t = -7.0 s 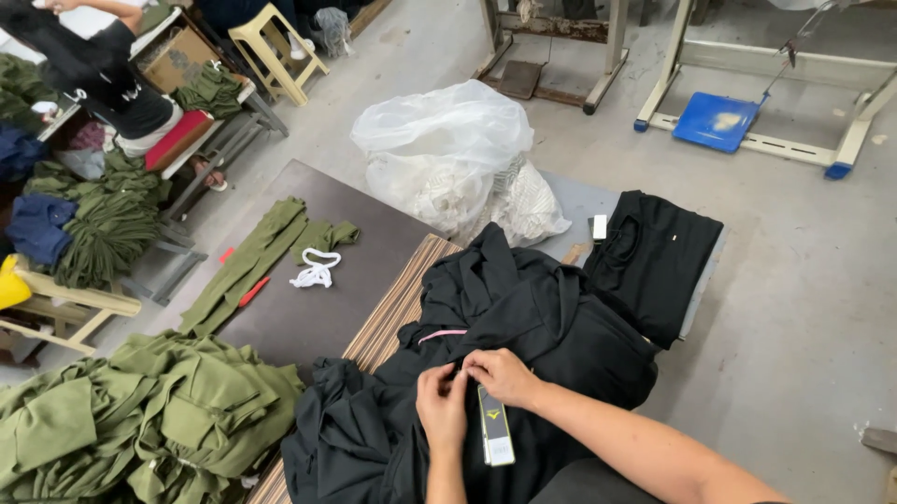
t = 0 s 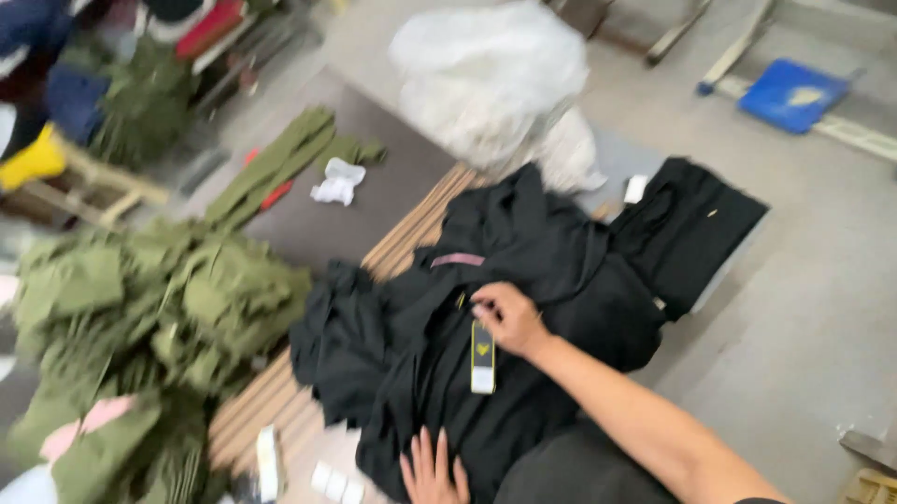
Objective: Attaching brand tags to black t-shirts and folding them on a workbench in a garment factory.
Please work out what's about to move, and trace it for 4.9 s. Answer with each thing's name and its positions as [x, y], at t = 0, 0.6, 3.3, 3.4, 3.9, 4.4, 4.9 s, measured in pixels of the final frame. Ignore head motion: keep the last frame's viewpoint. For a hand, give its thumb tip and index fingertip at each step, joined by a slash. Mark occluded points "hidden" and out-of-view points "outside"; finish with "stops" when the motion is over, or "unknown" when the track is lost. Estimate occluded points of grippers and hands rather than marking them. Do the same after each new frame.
black t-shirt: [526, 371] [525, 342] [807, 332] [834, 308] [845, 282] [767, 191] [726, 158]
brand hang tag: [482, 357] [623, 193] stops
left hand: [458, 461]/[442, 434] [448, 471]/[428, 450] unknown
right hand: [479, 309]/[476, 302] [613, 352]/[625, 337] outside outside outside outside [868, 41]/[864, 51]

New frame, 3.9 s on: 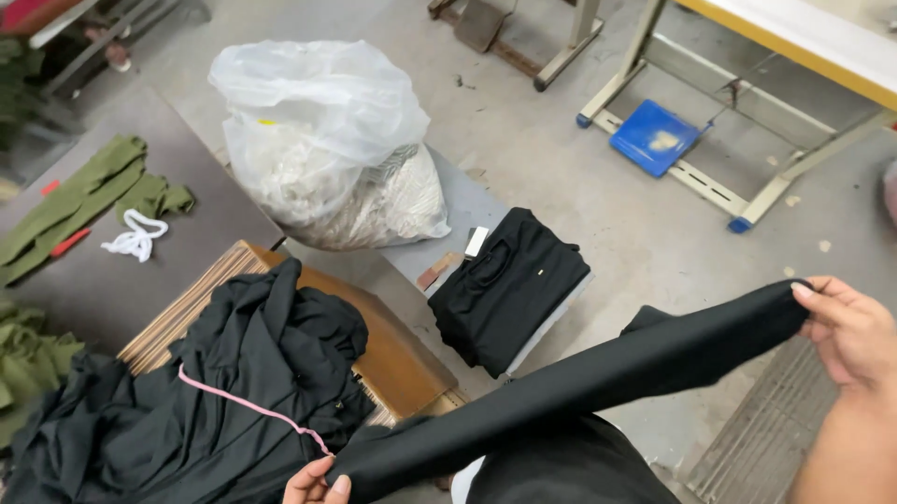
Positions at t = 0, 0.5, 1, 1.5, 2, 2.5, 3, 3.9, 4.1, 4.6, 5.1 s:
black t-shirt: [582, 385] [537, 284] [524, 235] [493, 215] [507, 293] stops
pink fabric tie: [255, 406] [255, 406] [255, 406] [255, 406] [255, 406] [255, 406] [188, 374] [105, 289] [137, 327] stops
left hand: [348, 479]/[332, 459] [355, 398]/[346, 388] [346, 314]/[342, 306] [383, 319]/[375, 316] [497, 447]/[494, 458] [374, 441]/[378, 429] outside/[114, 484] outside/[134, 490] outside/[132, 491] outside/[137, 486] outside
right hand: [799, 290]/[796, 288] [675, 198]/[672, 181] [637, 144]/[639, 151] [621, 172]/[629, 166] [640, 328]/[645, 331] [460, 369]/[455, 363] [203, 441]/[146, 443] [12, 335]/outside [53, 394]/outside [209, 437]/[199, 393] [245, 430]/[200, 400]

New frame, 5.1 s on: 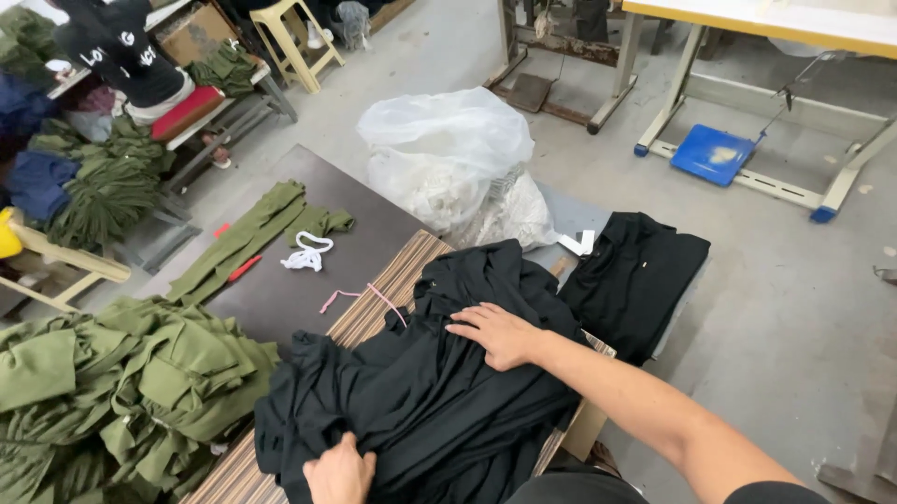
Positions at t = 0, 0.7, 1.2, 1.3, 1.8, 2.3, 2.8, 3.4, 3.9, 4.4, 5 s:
bundle of black t-shirts: [428, 385] [417, 383] [412, 392] [422, 378] [445, 374] [436, 372] [430, 374] [431, 378] [448, 395] [507, 431] [462, 387]
left hand: [367, 453]/[353, 452] [356, 460]/[353, 431] [319, 456]/[312, 426] [301, 456]/[288, 422] outside/[397, 455] [379, 495]/[376, 455] [361, 486]/[360, 445] [336, 437]/[336, 410] [386, 486]/[391, 429] outside/[204, 490] [420, 441]/[366, 417]
right hand: [487, 352]/[446, 326] [471, 337]/[458, 327] [455, 306]/[443, 302] [447, 286]/[434, 281] [558, 400]/[514, 345] [551, 362]/[520, 352] [545, 364]/[511, 354] [514, 381]/[496, 337] [490, 374]/[469, 352] [613, 351]/[561, 349] [493, 346]/[476, 291]

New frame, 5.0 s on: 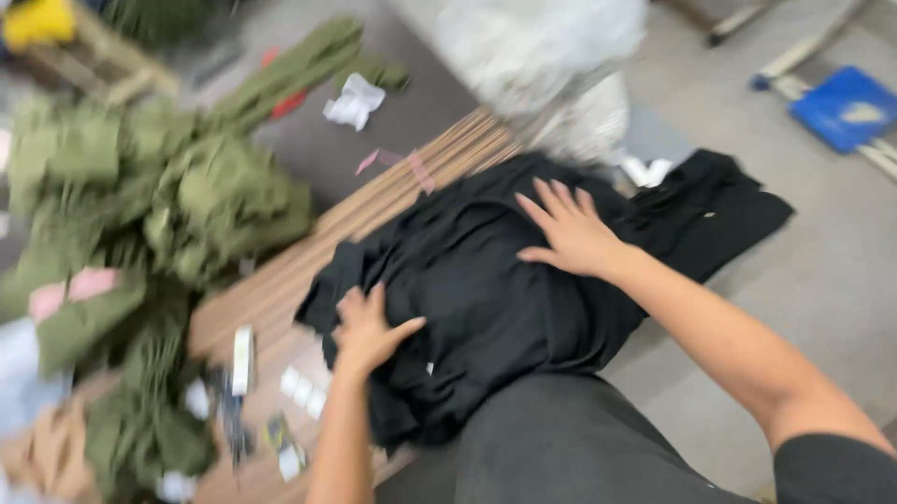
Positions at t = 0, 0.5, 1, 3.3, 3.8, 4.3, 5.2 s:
bundle of black t-shirts: [476, 287] [484, 282] [456, 214] stops
black t-shirt: hidden [495, 306] [555, 440] [566, 279] [523, 320] [493, 349] [499, 315]
left hand: [424, 322]/[379, 287] [396, 330]/[356, 313] [353, 463]/[364, 448] unknown
right hand: [520, 258]/[520, 196] [574, 251]/[579, 246] [735, 330]/[721, 358] outside/[873, 89] unknown

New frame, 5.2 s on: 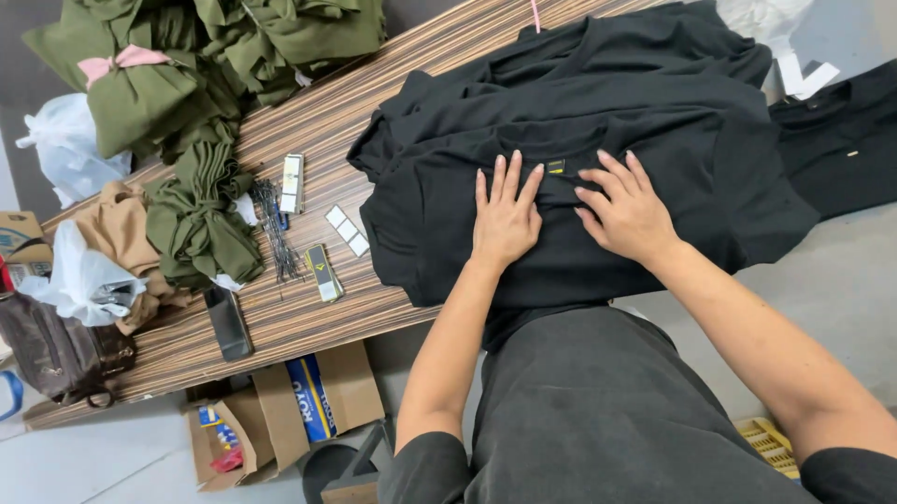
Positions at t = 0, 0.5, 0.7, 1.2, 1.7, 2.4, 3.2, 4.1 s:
black t-shirt: [582, 210] [580, 210] [580, 210] [584, 209] [545, 219] stops
left hand: [531, 206]/[541, 167] [530, 210]/[538, 184] [530, 169]/[533, 156] [531, 137]/[524, 138] [388, 214]/[391, 207] [366, 229]/[342, 220] [344, 221]/[337, 230] [389, 280]/[389, 278]
right hand: [578, 209]/[579, 189] [578, 211]/[569, 182] [577, 213]/[565, 177] [571, 199]/[571, 159] [565, 187]/[554, 165] [554, 193]/[544, 168] [610, 349]/[591, 341] [435, 256]/[428, 255]

